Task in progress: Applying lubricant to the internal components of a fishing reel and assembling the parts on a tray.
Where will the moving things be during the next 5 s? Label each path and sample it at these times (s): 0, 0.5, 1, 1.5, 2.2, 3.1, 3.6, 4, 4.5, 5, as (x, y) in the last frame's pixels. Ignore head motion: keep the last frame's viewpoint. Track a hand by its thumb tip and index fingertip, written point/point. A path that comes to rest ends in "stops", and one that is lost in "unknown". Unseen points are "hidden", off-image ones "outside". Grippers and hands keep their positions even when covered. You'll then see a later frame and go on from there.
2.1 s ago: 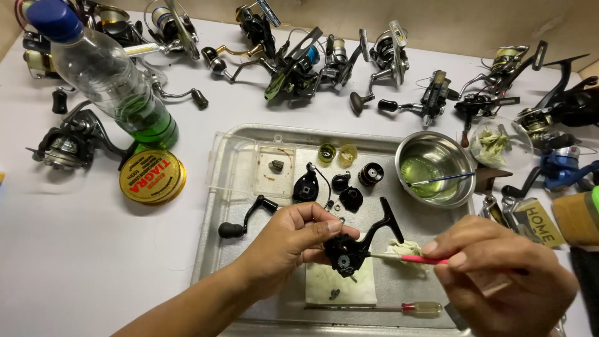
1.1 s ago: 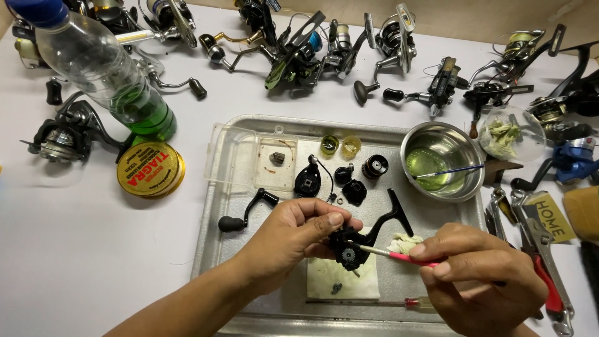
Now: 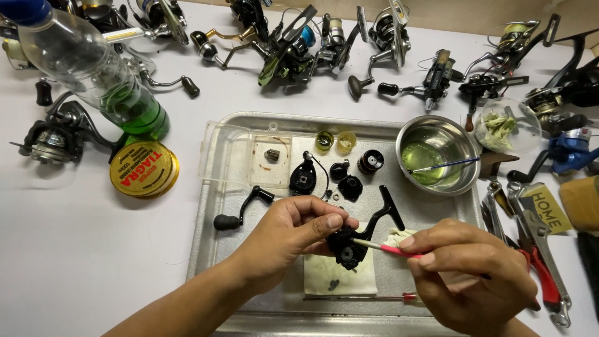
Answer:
black fishing reel body: (352, 245) (352, 244) (352, 247) (352, 244) (353, 244) (351, 244) (350, 251) (348, 247) (338, 225) (340, 222)
pink-handled brush: (408, 253) (412, 250) (411, 249) (407, 254) (405, 259) (402, 95) (281, 124) (281, 128) (290, 129) (290, 129)
left hand: (340, 219)/(344, 219) (341, 215)/(337, 219) (340, 217)/(347, 219) (337, 216)/(350, 217) (337, 217)/(352, 214) (336, 214)/(339, 211) (342, 219)/(342, 217) (340, 214)/(336, 216) (323, 193)/(321, 192) (321, 193)/(335, 187)
right hand: (408, 257)/(426, 259) (424, 252)/(441, 254) (421, 251)/(437, 252) (418, 258)/(432, 259) (408, 266)/(422, 268) (400, 104)/(408, 5) (280, 134)/(264, 119) (279, 138)/(273, 119) (387, 160)/(381, 150) (387, 206)/(380, 181)

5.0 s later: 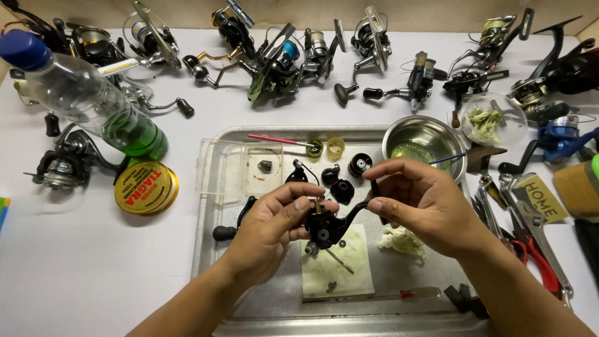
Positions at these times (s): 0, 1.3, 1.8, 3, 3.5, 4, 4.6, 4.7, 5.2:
black fishing reel body: (328, 226) (309, 202) (309, 207) (299, 200) (256, 174) (234, 168) (245, 172) (247, 173) (258, 174)
pink-handled brush: (282, 140) (282, 140) (282, 140) (282, 140) (282, 140) (271, 139) (279, 111) (284, 100) (323, 127)
crumpled stained tissue: (402, 242) (397, 239) (392, 240) (376, 256) (364, 261) stops
left hand: (308, 199)/(323, 192) (278, 189)/(310, 181) (280, 191)/(313, 185) (265, 191)/(304, 176) (223, 190)/(244, 161) (202, 177)/(218, 160) (215, 177)/(232, 163) (217, 178)/(235, 163) (227, 178)/(248, 162)
right hand: (372, 207)/(364, 184) (410, 248)/(402, 238) (406, 237)/(395, 233) (398, 249)/(379, 248) (382, 233)/(378, 218) (281, 140)/(280, 135) (285, 122)/(266, 106) (285, 120)/(282, 108) (310, 140)/(326, 134)

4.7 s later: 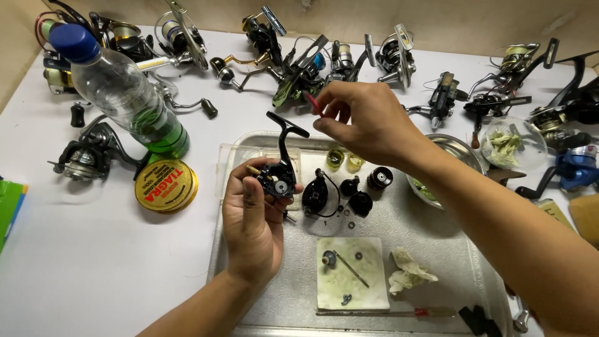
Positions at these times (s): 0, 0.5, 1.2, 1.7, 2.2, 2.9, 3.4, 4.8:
black fishing reel body: (279, 178) (289, 180) (300, 185) (339, 221) (345, 229) (347, 234) stops
pink-handled brush: (317, 109) (350, 138) (388, 142) (445, 248) (406, 255) (416, 263) (409, 257) (419, 255)
left hand: (251, 181)/(266, 167) (260, 181)/(278, 167) (273, 182)/(291, 169) (319, 213)/(335, 200) (326, 226)/(341, 208) stops
right hand: (315, 128)/(314, 116) (335, 150)/(352, 145) (371, 146)/(385, 146) (422, 252)/(449, 240) (382, 255)/(393, 251) (392, 256)/(401, 259) (383, 254)/(395, 253) (395, 249)/(404, 253)

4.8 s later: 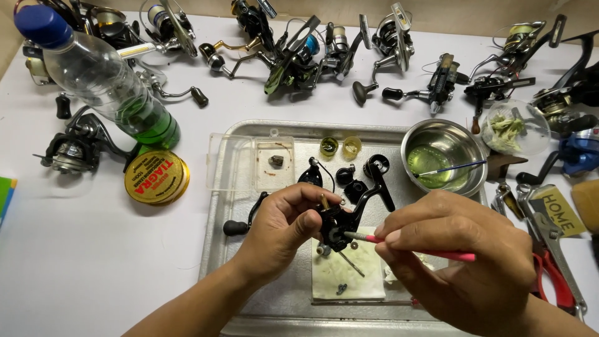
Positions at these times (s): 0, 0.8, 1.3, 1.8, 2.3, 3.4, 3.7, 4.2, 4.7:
black fishing reel body: (340, 224) (292, 180) (296, 185) (298, 185) (318, 211) (327, 222) stops
pink-handled brush: (406, 246) (375, 119) (342, 125) (361, 120) (421, 224) (386, 250) (378, 244) (386, 239) (379, 226)
left hand: (318, 218)/(337, 201) (264, 179)/(277, 165) (271, 181)/(283, 167) (271, 178)/(286, 168) (290, 203)/(315, 188) (306, 215)/(324, 196) (306, 214)/(325, 198) (307, 208)/(327, 196) (308, 208)/(327, 198)
right hand: (383, 240)/(392, 244) (361, 123)/(375, 119) (328, 132)/(338, 125) (349, 119)/(359, 118) (396, 226)/(434, 215) (361, 248)/(372, 246) (351, 245)/(369, 244) (357, 233)/(380, 240) (348, 228)/(375, 226)

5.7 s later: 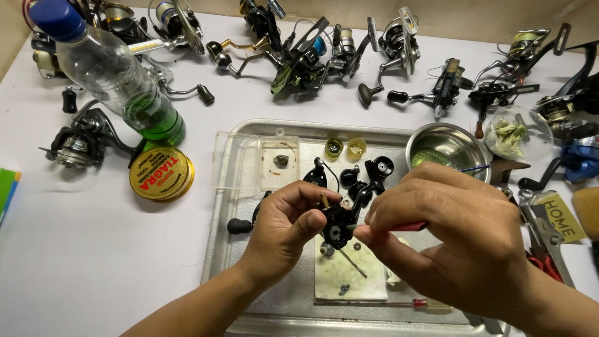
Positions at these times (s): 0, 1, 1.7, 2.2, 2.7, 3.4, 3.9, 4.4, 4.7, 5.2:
black fishing reel body: (339, 224) (340, 224) (337, 222) (337, 224) (339, 226) (205, 138) (204, 137) (207, 139) (210, 140) (219, 142)
pink-handled brush: (388, 227) (386, 234) (393, 234) (412, 219) (406, 223) (365, 80) (286, 129) (258, 133) (259, 128) (280, 120)
left hand: (322, 218)/(335, 198) (320, 214)/(331, 199) (318, 211)/(327, 200) (319, 212)/(332, 200) (321, 218)/(336, 199) (155, 145)/(181, 124) (156, 142)/(180, 125) (160, 144)/(184, 124) (166, 143)/(188, 125) (177, 144)/(197, 128)
right hand: (353, 227)/(372, 227) (349, 237)/(369, 236) (360, 236)/(377, 234) (386, 219)/(408, 218) (378, 226)/(397, 225) (359, 90)/(355, 33) (292, 140)/(290, 131) (273, 133)/(278, 135) (279, 130)/(290, 131) (285, 135)/(282, 118)

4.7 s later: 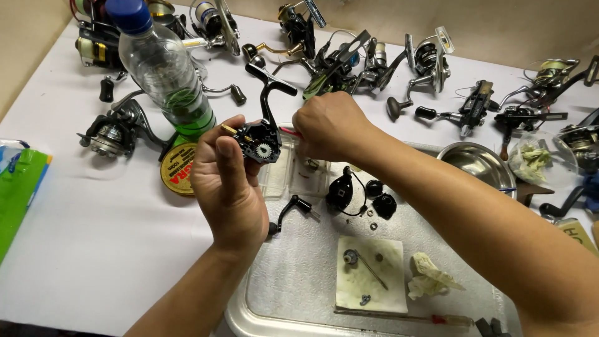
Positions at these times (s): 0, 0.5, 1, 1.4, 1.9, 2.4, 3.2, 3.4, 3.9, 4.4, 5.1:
black fishing reel body: (260, 141) (267, 144) (272, 145) (279, 149) (284, 151) (285, 152) (290, 154) (291, 154) (309, 159) (345, 189) (348, 195)
pink-handled brush: (294, 133) (317, 127) (321, 134) (322, 138) (321, 138) (319, 138) (325, 137) (326, 138) (341, 144) stops
left hand: (224, 141)/(237, 125) (233, 143)/(244, 128) (239, 144)/(250, 128) (246, 147)/(258, 131) (254, 147)/(265, 133) (256, 148)/(267, 134) (262, 149)/(271, 135) (262, 148)/(273, 136) (279, 149)/(298, 138) (324, 168)/(342, 166) (329, 173)/(350, 172)
right hand: (309, 136)/(321, 138) (317, 141)/(315, 124) (321, 151)/(322, 135) (323, 145)/(324, 134) (327, 139)/(326, 138) (328, 141)/(325, 138) (334, 138)/(331, 138) (328, 139)/(332, 130) (423, 195)/(426, 191) (438, 301)/(436, 285) (442, 283)/(443, 272)

